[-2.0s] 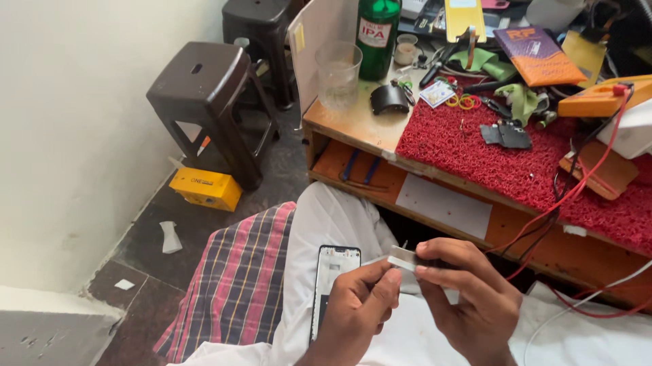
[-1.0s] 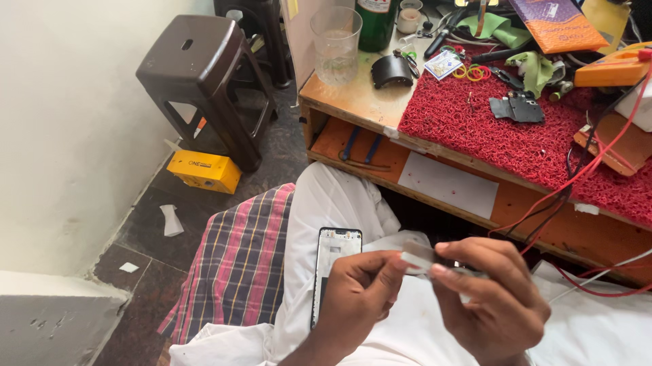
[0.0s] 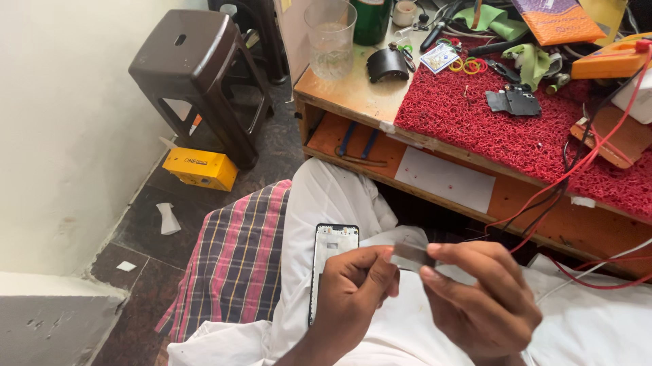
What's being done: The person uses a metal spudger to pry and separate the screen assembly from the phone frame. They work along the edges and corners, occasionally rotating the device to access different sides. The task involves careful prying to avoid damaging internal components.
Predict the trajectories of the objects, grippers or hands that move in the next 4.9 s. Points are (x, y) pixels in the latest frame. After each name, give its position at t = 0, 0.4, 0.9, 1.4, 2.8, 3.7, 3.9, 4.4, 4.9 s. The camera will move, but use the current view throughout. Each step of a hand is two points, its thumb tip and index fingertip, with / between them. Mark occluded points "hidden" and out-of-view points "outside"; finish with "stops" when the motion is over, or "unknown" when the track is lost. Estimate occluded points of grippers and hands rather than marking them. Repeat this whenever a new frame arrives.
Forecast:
phone frame with silver plate and black rim: (323, 264) (323, 264) (323, 264) (323, 264) (323, 264) (323, 264) (323, 264) (323, 264) (338, 278)
metal tweezers: hidden hidden hidden (388, 247) (391, 286) (359, 264) (348, 258) (319, 243) hidden
small flat razor blade: (413, 257) (412, 254) (407, 250) (416, 256) (476, 125) stops
left hand: (392, 255)/(405, 273) (401, 264)/(418, 256) (407, 264)/(408, 277) (389, 254)/(410, 262) (395, 257)/(415, 232) (350, 232)/(379, 215) (343, 230)/(365, 211) (308, 237)/(332, 209) (317, 230)/(325, 223)
right hand: (421, 261)/(432, 268) (417, 260)/(430, 262) (414, 258)/(425, 260) (424, 255)/(438, 261) (406, 263)/(403, 247) (398, 246)/(391, 233) (371, 245)/(368, 237) (331, 240)/(328, 236) (388, 215)/(385, 229)

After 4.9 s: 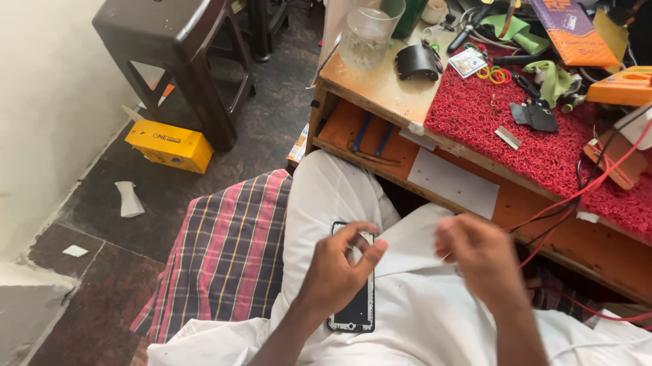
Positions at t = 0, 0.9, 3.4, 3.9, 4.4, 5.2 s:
phone frame with silver plate and black rim: (354, 283) (353, 221) hidden (402, 271) (423, 338) (427, 356)
left hand: (376, 244)/(377, 234) (367, 232)/(371, 216) unknown
right hand: (441, 229)/(431, 242) (432, 229)/(393, 218) unknown

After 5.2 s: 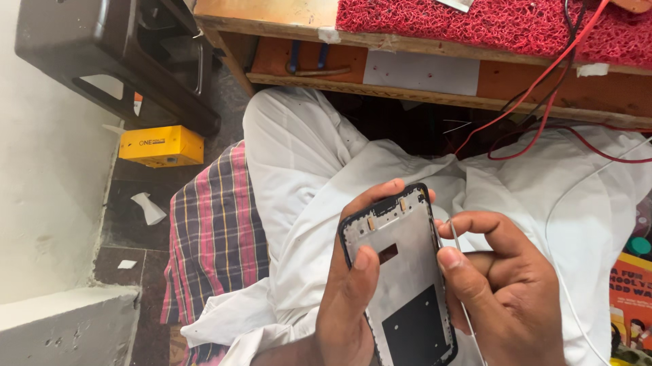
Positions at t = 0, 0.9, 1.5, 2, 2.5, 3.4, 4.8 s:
phone frame with silver plate and black rim: (401, 285) (409, 305) (411, 314) (419, 322) (434, 323) (434, 324) (457, 328)
metal tweezers: (465, 300) (477, 247) (502, 248) (504, 258) (493, 257) (484, 248) (487, 237)
left hand: (356, 242)/(394, 190) (369, 261)/(413, 210) (400, 269)/(432, 215) (417, 284)/(447, 230) (432, 292)/(471, 249) (437, 297)/(476, 265) (468, 299)/(500, 272)
right hand: (450, 253)/(446, 233) (464, 249)/(465, 224) (485, 244)/(483, 217) (491, 260)/(497, 250) (482, 264)/(494, 259) (463, 258)/(455, 225) (495, 254)/(471, 225)

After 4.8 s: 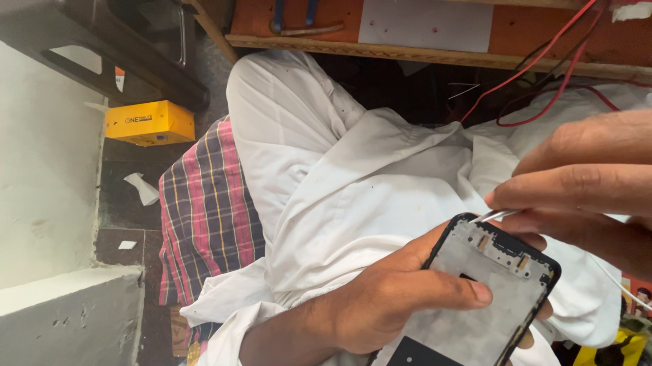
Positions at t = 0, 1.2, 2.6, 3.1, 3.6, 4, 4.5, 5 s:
phone frame with silver plate and black rim: (464, 317) (456, 312) (466, 318) (467, 321) (477, 321) (424, 285) (399, 269) (392, 266)
metal tweezers: (499, 215) (475, 208) hidden hidden hidden (526, 310) (511, 309) (499, 311)
left hand: (477, 287)/(512, 253) (475, 273)/(501, 248) (486, 284)/(526, 253) (478, 293)/(523, 252) (493, 294)/(529, 244) (427, 236)/(452, 174) (388, 231)/(392, 142) (379, 230)/(381, 141)
right hand: (508, 233)/(480, 201) (497, 234)/(478, 180) (514, 258)/(473, 201) (507, 256)/(468, 211) (519, 254)/(493, 212) (543, 206)/(536, 211) (499, 263)/(487, 256) (479, 266)/(472, 258)

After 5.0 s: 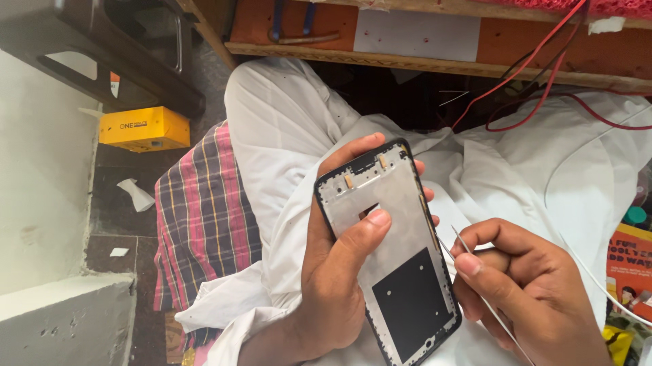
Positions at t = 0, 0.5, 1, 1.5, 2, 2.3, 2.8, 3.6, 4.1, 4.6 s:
phone frame with silver plate and black rim: (389, 254) (380, 252) (379, 252) (378, 251) (380, 257) (382, 258) (389, 270) (384, 286) (388, 287) (390, 287)
metal tweezers: (489, 303) (477, 302) (456, 260) (456, 258) (457, 259) (455, 258) (461, 266) (462, 265) (460, 260) (458, 257)
left hand: (378, 220)/(378, 140) (365, 220)/(360, 140) (365, 223)/(360, 144) (363, 223)/(359, 144) (370, 241)/(348, 155) (368, 250)/(351, 160) (376, 260)/(359, 169) (372, 276)/(353, 184) (380, 278)/(364, 188) (382, 278)/(368, 186)
right hand: (470, 260)/(464, 253) (456, 270)/(457, 260) (453, 265)/(453, 257) (450, 267)/(450, 255) (451, 271)/(452, 261) (448, 272)/(453, 260) (450, 272)/(456, 264) (458, 285)/(462, 273) (454, 274)/(457, 264) (450, 272)/(453, 261)

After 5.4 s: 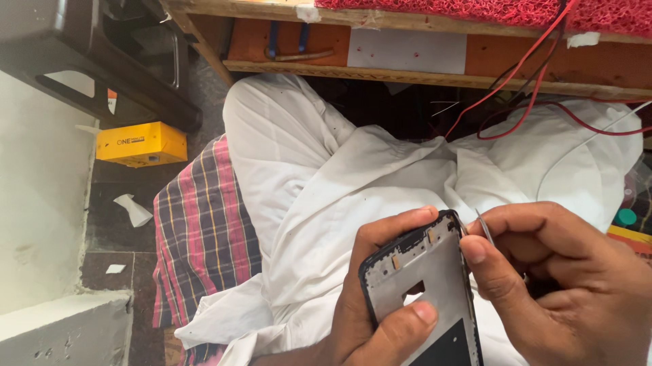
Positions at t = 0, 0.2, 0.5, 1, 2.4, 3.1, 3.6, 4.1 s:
phone frame with silver plate and black rim: (428, 303) (429, 306) (439, 309) (447, 315) (458, 321) (456, 318) (449, 315) (465, 319)
metal tweezers: (491, 240) (499, 239) (524, 228) (520, 236) hidden (438, 229) (435, 218) (442, 222)
left hand: (417, 309)/(422, 217) (422, 309)/(434, 214) (430, 308)/(455, 210) (435, 297)/(466, 220) (451, 297)/(487, 224) (452, 294)/(482, 238) (447, 291)/(473, 225) (461, 292)/(502, 237)
right hand: (472, 244)/(479, 228) (486, 242)/(490, 221) (498, 236)/(491, 225) (482, 238)/(479, 211) (466, 244)/(448, 212) (453, 246)/(444, 215) (447, 232)/(446, 215) (472, 239)/(447, 217)

